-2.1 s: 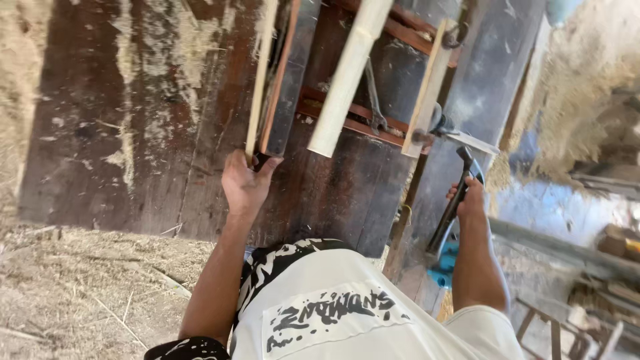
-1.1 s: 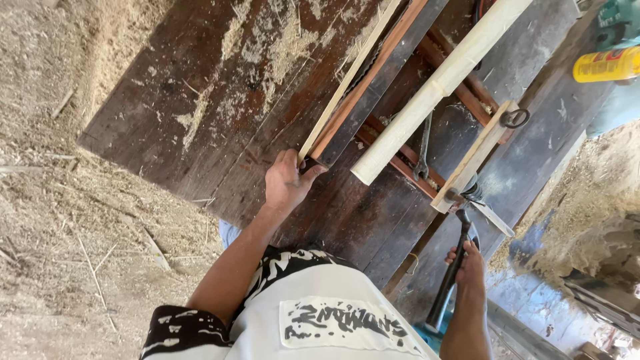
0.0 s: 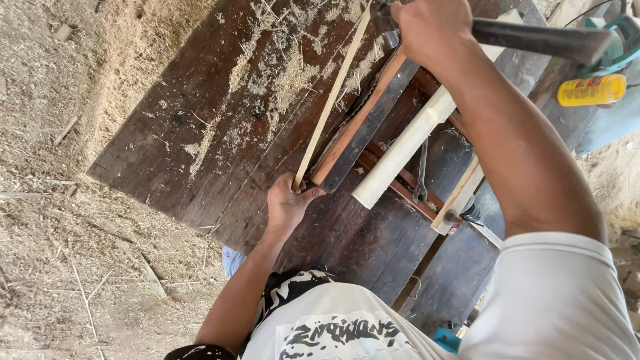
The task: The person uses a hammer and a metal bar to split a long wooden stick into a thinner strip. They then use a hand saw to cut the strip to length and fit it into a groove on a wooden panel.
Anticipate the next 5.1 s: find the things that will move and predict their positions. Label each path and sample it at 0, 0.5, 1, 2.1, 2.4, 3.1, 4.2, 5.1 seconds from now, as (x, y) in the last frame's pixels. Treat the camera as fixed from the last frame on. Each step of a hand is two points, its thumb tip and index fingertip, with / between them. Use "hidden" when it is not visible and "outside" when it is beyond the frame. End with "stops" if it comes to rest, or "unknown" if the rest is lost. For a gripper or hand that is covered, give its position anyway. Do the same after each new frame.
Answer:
black claw hammer: (490, 33) (485, 10) (506, 27) (406, 243) (363, 278) (354, 262) stops
long thin wooden strip: (333, 95) (336, 89) (335, 95) (307, 74) (299, 91) (317, 121) stops
metal wrench: (422, 168) (422, 168) (422, 168) (422, 168) (422, 168) (422, 168) (422, 168) (455, 188)
left hand: (324, 192)/(298, 192) (324, 188)/(298, 188) (325, 191)/(298, 191) (260, 164)/(256, 170) (240, 145)/(236, 136) (357, 248)/(365, 247) (350, 202)/(355, 205) (375, 188)/(369, 190)
right hand: (416, 36)/(407, 20) (409, 27)/(406, 17) (421, 33)/(416, 21) (384, 248)/(393, 224) (341, 263)/(351, 245) (371, 281)/(372, 274) (419, 258)/(420, 257) (458, 207)/(459, 216)

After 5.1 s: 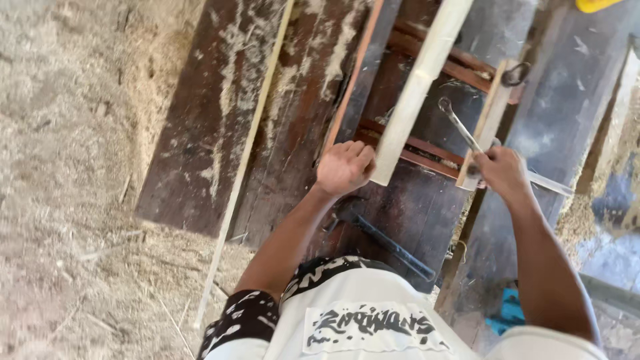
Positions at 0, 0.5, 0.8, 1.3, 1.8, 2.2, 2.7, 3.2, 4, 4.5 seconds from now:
metal wrench: (466, 135) (508, 198) (504, 182) (500, 160) (492, 185) (466, 196) (468, 209) (459, 204) (524, 101) (503, 97)
left hand: (371, 157)/(365, 160) (374, 150)/(367, 157) (366, 145)/(360, 156) (364, 145)/(361, 156) (366, 145)/(363, 153) (373, 145)/(367, 151) (373, 157)/(363, 159) (372, 154)/(364, 159) (367, 147)/(362, 155) (365, 150)/(359, 154)
right hand: (475, 153)/(480, 162) (523, 216)/(530, 226) (522, 196)/(532, 201) (516, 166)/(535, 160) (501, 194)/(518, 208) (461, 222)/(462, 232) (463, 227)/(457, 236) (450, 220)/(442, 232) (535, 121)/(533, 129) (500, 110)/(493, 119)

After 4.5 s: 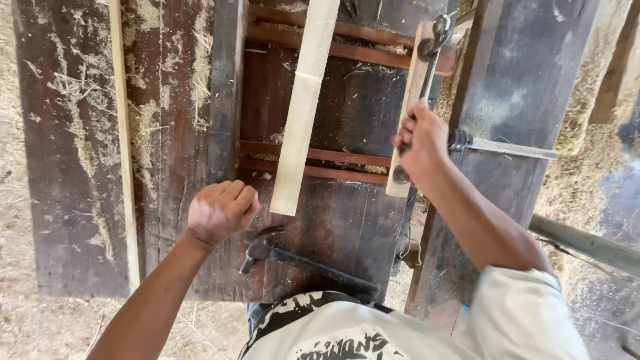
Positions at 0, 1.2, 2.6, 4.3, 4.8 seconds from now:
long thin wooden strip: (125, 145) (125, 145) (134, 145) (82, 343) (160, 308)
metal wrench: (427, 82) (355, 145) stops
left hand: (251, 192)/(243, 199) (281, 210)/(288, 201) (147, 298)/(151, 296) outside outside
right hand: (423, 102)/(414, 115) (353, 234)/(353, 232) (315, 286)/(315, 285) unknown

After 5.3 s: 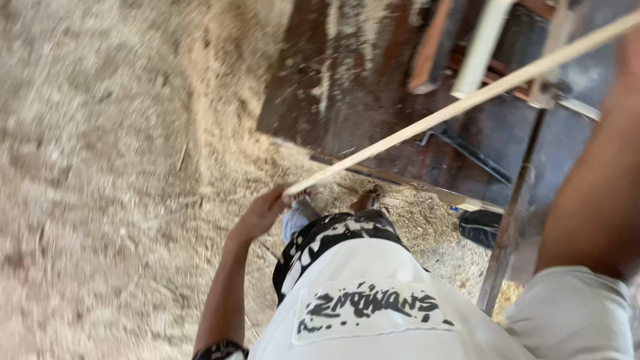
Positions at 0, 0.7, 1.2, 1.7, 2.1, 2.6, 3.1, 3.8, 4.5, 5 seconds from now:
long thin wooden strip: (480, 96) (567, 207) (538, 309) (445, 311) (404, 301) (361, 283) (345, 269) (349, 239) (358, 221) (357, 216)
left hand: (289, 195)/(295, 186) (398, 220)/(401, 209) (389, 235)/(383, 235) (421, 244)/(419, 234) (402, 229)/(394, 216) (385, 204)/(388, 201) (367, 203)/(368, 190) (382, 164)/(386, 157) (397, 125)/(395, 108) (398, 102)/(390, 101)

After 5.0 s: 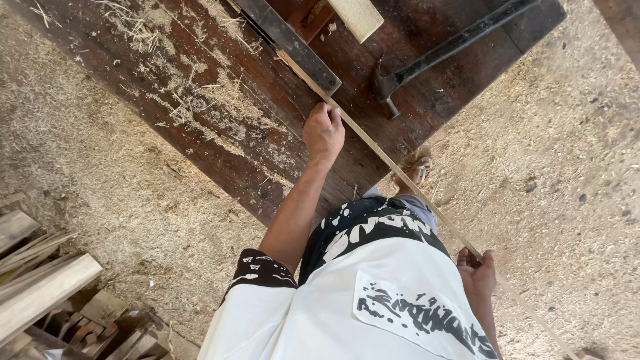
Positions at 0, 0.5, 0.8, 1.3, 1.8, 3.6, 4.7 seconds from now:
long thin wooden strip: (425, 200) (418, 193) (419, 194) (424, 195) (406, 192) (419, 157) (419, 157)
left hand: (339, 107)/(334, 114) (330, 101)/(328, 107) (331, 101)/(328, 106) (338, 140)/(350, 143) (245, 130)/(261, 135) (521, 128)/(522, 134) (513, 52)/(514, 64)
right hand: (492, 250)/(480, 251) (483, 247)/(474, 248) (482, 246)/(473, 246) (488, 228)/(479, 235) (513, 257)/(537, 269) (557, 71)/(559, 73) outside

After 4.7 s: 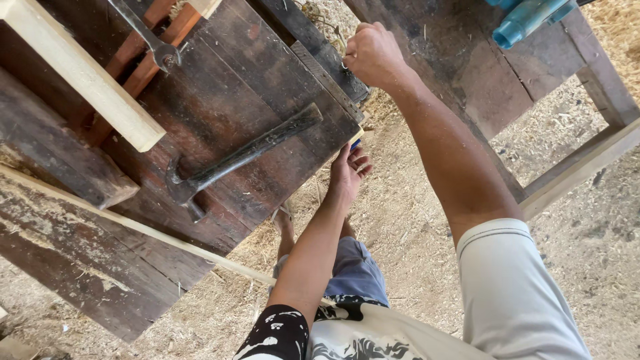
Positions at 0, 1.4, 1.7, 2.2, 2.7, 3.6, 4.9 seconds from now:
long thin wooden strip: (165, 238) (108, 219) (142, 253) (179, 267) (242, 245) (204, 250) (192, 242)
left hand: (350, 142)/(360, 149) (127, 275)/(142, 269) (149, 266)/(163, 263) (268, 340)/(274, 333) (202, 275)/(177, 257) (167, 223)/(138, 209) (145, 203)/(118, 187)
right hand: (347, 60)/(351, 62) (278, 320)/(281, 322) (311, 349)/(316, 359) (311, 351)/(310, 349) outside outside (312, 354)/outside

